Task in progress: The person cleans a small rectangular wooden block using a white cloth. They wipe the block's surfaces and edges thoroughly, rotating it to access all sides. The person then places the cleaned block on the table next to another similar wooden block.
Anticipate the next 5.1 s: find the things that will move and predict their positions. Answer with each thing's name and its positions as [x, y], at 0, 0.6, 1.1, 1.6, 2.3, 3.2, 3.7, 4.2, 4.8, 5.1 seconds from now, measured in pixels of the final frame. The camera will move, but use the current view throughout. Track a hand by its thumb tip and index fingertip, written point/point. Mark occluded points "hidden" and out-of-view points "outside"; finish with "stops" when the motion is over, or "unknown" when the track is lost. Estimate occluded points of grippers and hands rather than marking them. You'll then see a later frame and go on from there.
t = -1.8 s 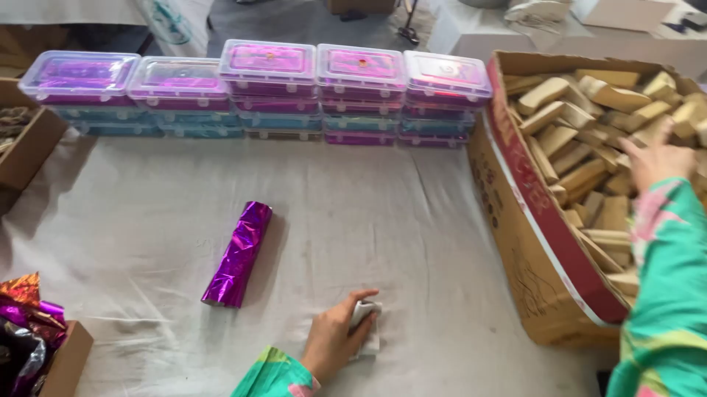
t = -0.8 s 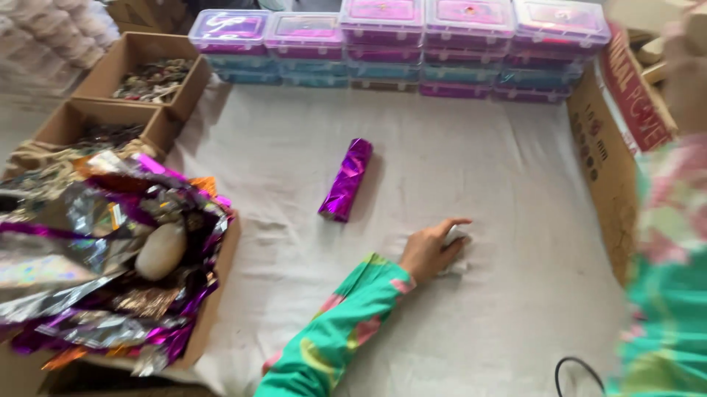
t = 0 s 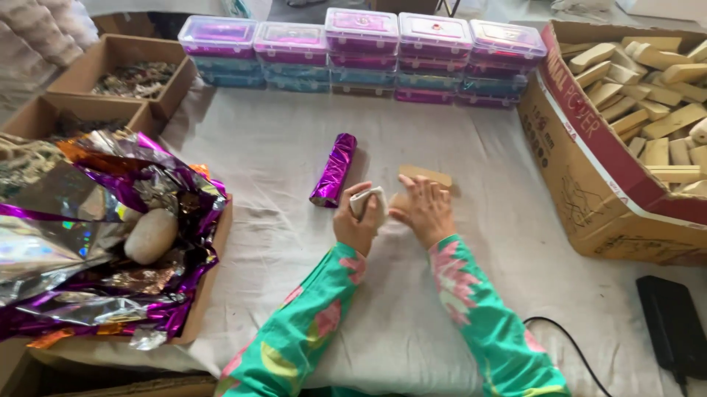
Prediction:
white cloth: [368, 203] [397, 215] [419, 187] [385, 230] [424, 211] [413, 215] [419, 209] [428, 203] [403, 218] [424, 206]
small wooden block: [402, 204] [398, 214] [396, 221] [407, 217] [402, 221] [405, 213] [409, 210] [409, 206] [411, 205] [404, 211]
small wooden block: [426, 176] [412, 177] stops
left hand: [373, 197]/[367, 185] [387, 216]/[365, 185] [389, 237]/[374, 192] [384, 235]/[376, 194] [392, 242]/[382, 197] [391, 237]/[382, 197] [386, 232]/[384, 200] [394, 237]/[395, 208] [397, 234]/[378, 194] [397, 230]/[380, 205]
right hand: [389, 206]/[405, 173] [398, 224]/[398, 212] [429, 209]/[427, 192] [403, 241]/[386, 222] [429, 225]/[415, 208] [414, 231]/[402, 215] [422, 223]/[408, 202] [434, 218]/[420, 191] [418, 229]/[400, 207] [430, 222]/[414, 202]

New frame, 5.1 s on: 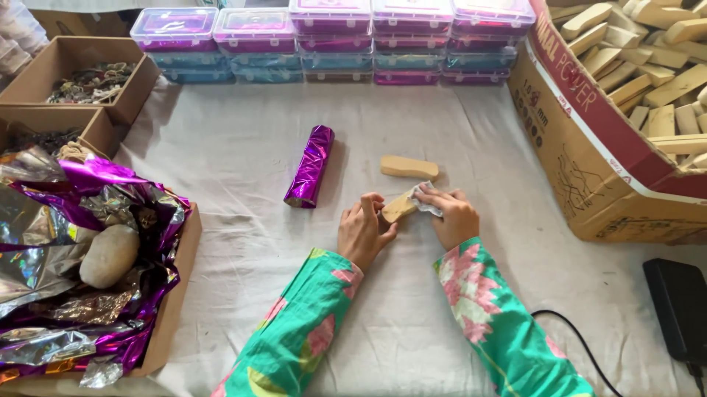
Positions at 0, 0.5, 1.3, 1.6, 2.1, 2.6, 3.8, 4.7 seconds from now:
white cloth: [425, 198] [421, 205] [425, 203] [415, 206] [427, 202] [423, 203] [410, 205] [405, 211]
right hand: [432, 215]/[414, 195] [426, 217]/[412, 199] [429, 218]/[413, 200] [420, 220]/[405, 205] [428, 215]/[415, 200] [433, 219]/[418, 200] [417, 219]/[401, 204] [417, 223]/[399, 206]

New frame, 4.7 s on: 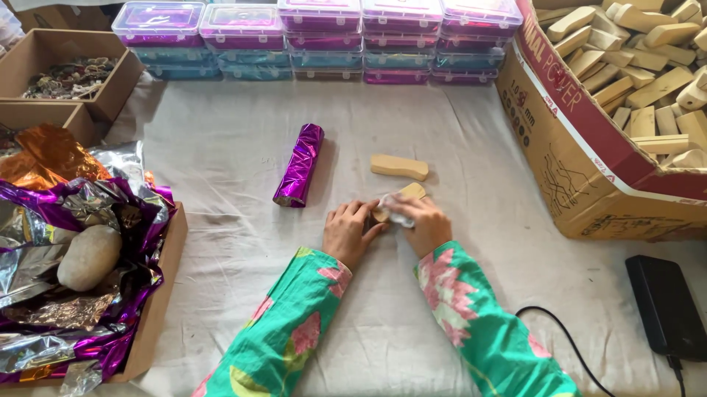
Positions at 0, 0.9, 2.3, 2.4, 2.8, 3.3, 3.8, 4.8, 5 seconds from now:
white cloth: [393, 211] [388, 214] [394, 207] [410, 201] [413, 197] [417, 196] [403, 188] [403, 193] [383, 205]
small wooden block: [402, 200] [401, 199] [399, 199] [395, 201] [392, 202] [394, 202] [388, 201] [387, 205] [396, 200]
left hand: [383, 227]/[375, 201] [381, 226]/[375, 201] [381, 225]/[371, 200] [383, 225]/[372, 201] [383, 224]/[371, 202] [384, 224]/[371, 201] [371, 222]/[361, 193] [372, 219]/[360, 185] [372, 220]/[361, 184]
right hand: [405, 223]/[387, 206] [401, 224]/[385, 211] [404, 221]/[388, 206] [415, 215]/[399, 198] [418, 215]/[400, 195] [425, 212]/[406, 189] [409, 212]/[394, 194] [405, 210]/[391, 194] [399, 218]/[383, 200]

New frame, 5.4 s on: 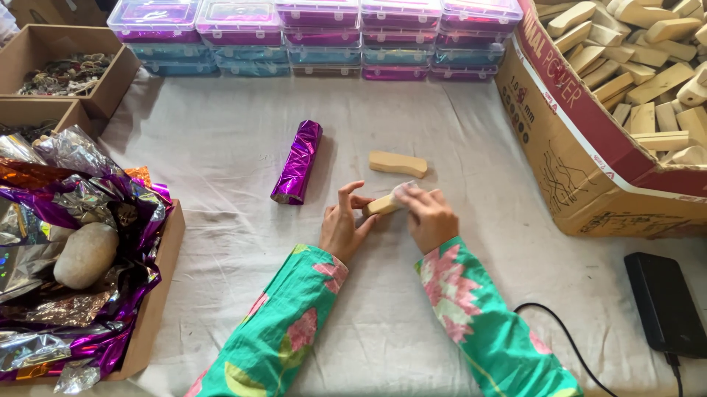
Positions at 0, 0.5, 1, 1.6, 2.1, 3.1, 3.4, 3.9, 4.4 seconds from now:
white cloth: [403, 193] [414, 187] [405, 189] [415, 186] [416, 186] [397, 196] [377, 209] stops
left hand: [375, 217]/[359, 182] [376, 219]/[370, 196] [376, 219]/[372, 201] [375, 219]/[372, 204] [377, 217]/[371, 204] [371, 216]/[371, 198] stops
right hand: [413, 209]/[398, 191] [423, 203]/[406, 186] [414, 206]/[398, 189] [423, 203]/[407, 183] [424, 203]/[409, 185] [412, 211]/[394, 193] [397, 221]/[378, 209] stops

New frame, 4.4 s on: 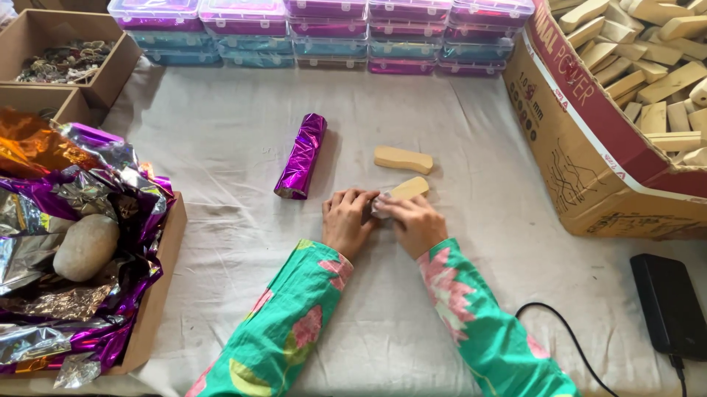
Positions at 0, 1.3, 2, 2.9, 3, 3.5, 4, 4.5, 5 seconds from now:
white cloth: [381, 205] [379, 205] [410, 180] [415, 179] [387, 201] [379, 208] [390, 194] [415, 183] [397, 193]
left hand: [380, 218]/[375, 192] [380, 219]/[373, 193] [384, 215]/[371, 195] [378, 219]/[373, 195] [379, 221]/[374, 195] [381, 221]/[377, 195] [380, 218]/[380, 193] [396, 223]/[382, 199] [380, 213]/[377, 190]
right hand: [399, 217]/[381, 204] [399, 216]/[383, 201] [415, 199]/[401, 183] [421, 198]/[407, 178] [407, 211]/[391, 194] [397, 216]/[384, 204] [407, 212]/[390, 192] [424, 198]/[411, 181] [410, 209]/[394, 191]

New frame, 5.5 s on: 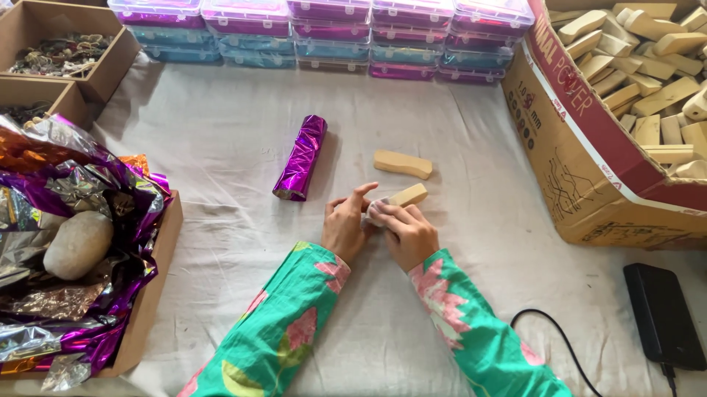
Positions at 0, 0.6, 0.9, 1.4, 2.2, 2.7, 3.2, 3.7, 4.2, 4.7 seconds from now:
white cloth: [378, 210] [387, 201] [401, 195] [398, 198] [422, 188] [422, 186] [409, 187] [410, 195] [394, 199] [394, 199]
small wooden block: [401, 200] [397, 201] [395, 204] [397, 203] [398, 203] [398, 203] [384, 197] [393, 197] stops
left hand: [375, 222]/[373, 183] [375, 223]/[374, 184] [376, 223]/[375, 184] [377, 222]/[377, 188] [384, 218]/[377, 203] [382, 221]/[379, 204] [370, 213]/[367, 196] [381, 220]/[371, 198] stops
right hand: [394, 223]/[379, 207] [399, 216]/[384, 203] [412, 213]/[398, 196] [410, 214]/[396, 198] [428, 203]/[420, 183] [427, 205]/[414, 188] [418, 204]/[403, 188] [416, 213]/[401, 194] [408, 214]/[392, 196] [404, 213]/[390, 198]

